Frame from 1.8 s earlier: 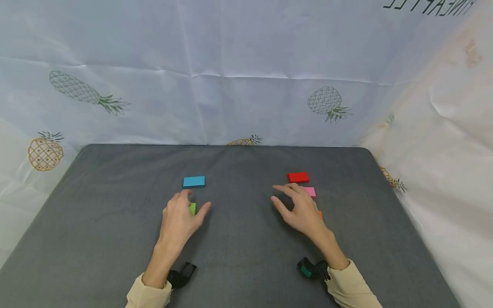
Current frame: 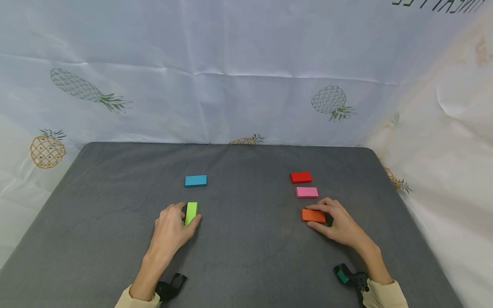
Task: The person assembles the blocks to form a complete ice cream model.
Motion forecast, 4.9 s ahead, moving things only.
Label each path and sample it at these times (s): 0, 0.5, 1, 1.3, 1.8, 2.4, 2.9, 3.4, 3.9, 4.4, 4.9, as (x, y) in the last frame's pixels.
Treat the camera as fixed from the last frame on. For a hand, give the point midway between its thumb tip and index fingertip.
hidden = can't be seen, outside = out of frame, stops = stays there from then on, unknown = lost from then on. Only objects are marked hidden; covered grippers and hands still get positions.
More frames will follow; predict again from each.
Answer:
lime green block: (191, 215) (191, 215) (192, 216) (194, 216) (205, 214) (218, 216) (228, 217) stops
orange block: (313, 216) (313, 216) (314, 217) (314, 217) (307, 214) (293, 205) (269, 198) (242, 196) (238, 196) (238, 197) (234, 197)
left hand: (190, 213) (191, 214) (190, 215) (192, 215) (204, 215) (218, 217) (228, 219) (233, 221) stops
right hand: (310, 220) (312, 221) (312, 221) (311, 221) (305, 218) (289, 209) (265, 202) (239, 200) (235, 199) (239, 199) (239, 201)

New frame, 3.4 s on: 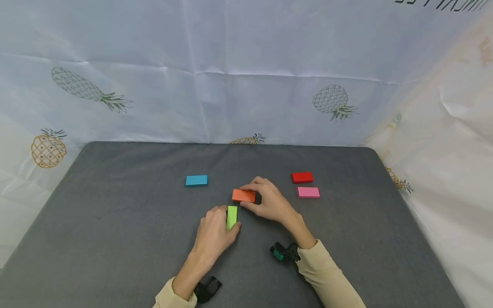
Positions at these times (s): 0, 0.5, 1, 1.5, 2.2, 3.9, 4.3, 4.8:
orange block: (243, 196) (239, 196) (239, 197) (235, 198) (233, 198) (232, 203) stops

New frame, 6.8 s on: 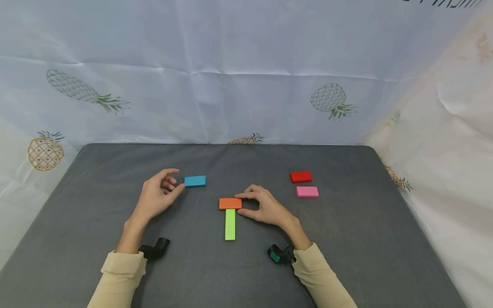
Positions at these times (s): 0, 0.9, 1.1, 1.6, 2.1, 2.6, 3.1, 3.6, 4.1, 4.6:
blue block: (195, 181) (195, 181) (195, 181) (195, 181) (195, 181) (195, 180) (199, 179) (212, 180) (224, 182) (229, 186)
left hand: (179, 181) (186, 183) (186, 183) (186, 183) (186, 183) (186, 183) (190, 182) (204, 184) (217, 186) (223, 189)

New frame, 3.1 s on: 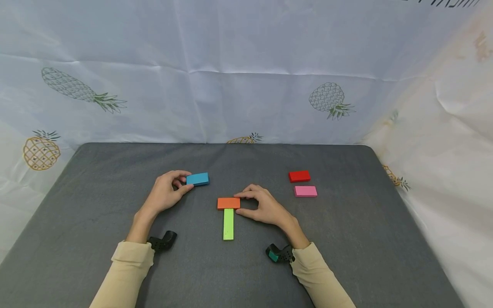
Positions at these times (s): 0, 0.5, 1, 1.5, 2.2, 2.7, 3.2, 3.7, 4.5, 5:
blue block: (197, 179) (211, 180) (222, 182) (228, 185) (227, 186) (227, 186) (229, 187) stops
left hand: (188, 182) (202, 183) (215, 186) (221, 189) (221, 189) (216, 188) (218, 189) stops

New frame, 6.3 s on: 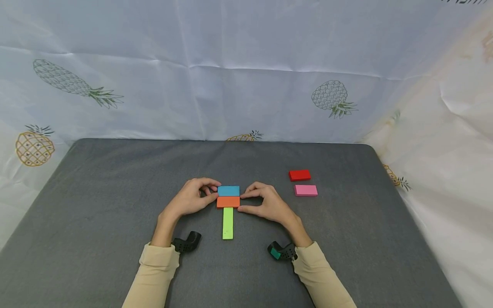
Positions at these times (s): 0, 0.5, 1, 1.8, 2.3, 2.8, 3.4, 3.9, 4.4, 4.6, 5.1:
right hand: (239, 207) (239, 207) (239, 207) (239, 207) (239, 208) (242, 206) (255, 202) (271, 197) (287, 196) (293, 194) (305, 194)

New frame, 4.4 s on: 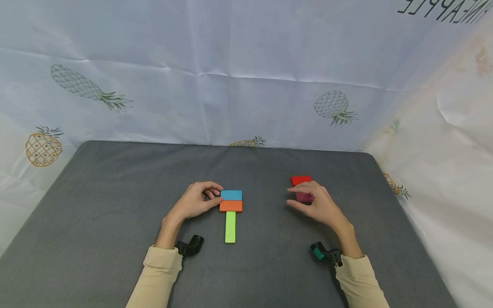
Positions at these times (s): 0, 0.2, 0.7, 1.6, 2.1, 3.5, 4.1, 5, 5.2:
pink block: (306, 197) (306, 197) (306, 197) (307, 196) (306, 196) (275, 188) (261, 185) (239, 182) (238, 183)
right hand: (289, 200) (295, 199) (307, 199) (310, 200) (308, 200) (277, 192) (262, 188) (240, 183) (238, 183)

